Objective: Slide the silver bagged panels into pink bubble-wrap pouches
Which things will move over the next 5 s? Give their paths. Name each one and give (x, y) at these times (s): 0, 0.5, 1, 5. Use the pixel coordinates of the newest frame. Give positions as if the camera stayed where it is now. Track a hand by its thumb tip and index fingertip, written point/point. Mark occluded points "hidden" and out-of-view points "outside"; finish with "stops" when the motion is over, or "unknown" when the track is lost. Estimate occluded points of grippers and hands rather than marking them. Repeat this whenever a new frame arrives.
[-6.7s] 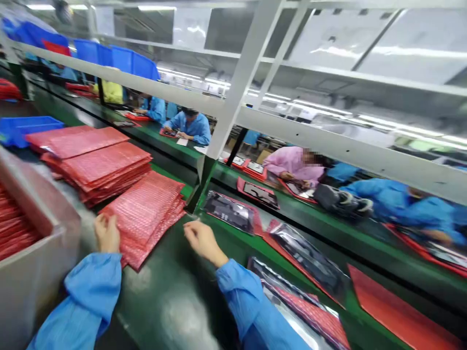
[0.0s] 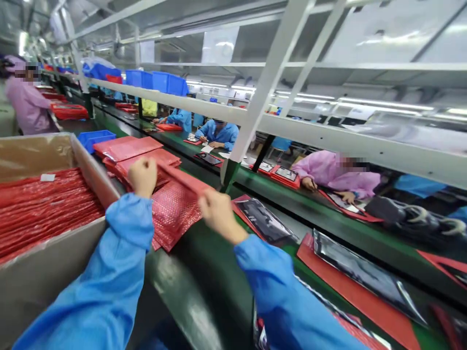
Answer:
pink bubble-wrap pouch: (179, 193) (175, 198) (179, 197) (212, 263)
silver bagged panel: (265, 221) (264, 215) (272, 219) outside
left hand: (155, 160)/(156, 169) (166, 217)/(151, 210) (191, 241)/(181, 222) (203, 309)/(199, 288)
right hand: (201, 201)/(201, 208) (277, 227)/(281, 231) (298, 228)/(293, 236) outside

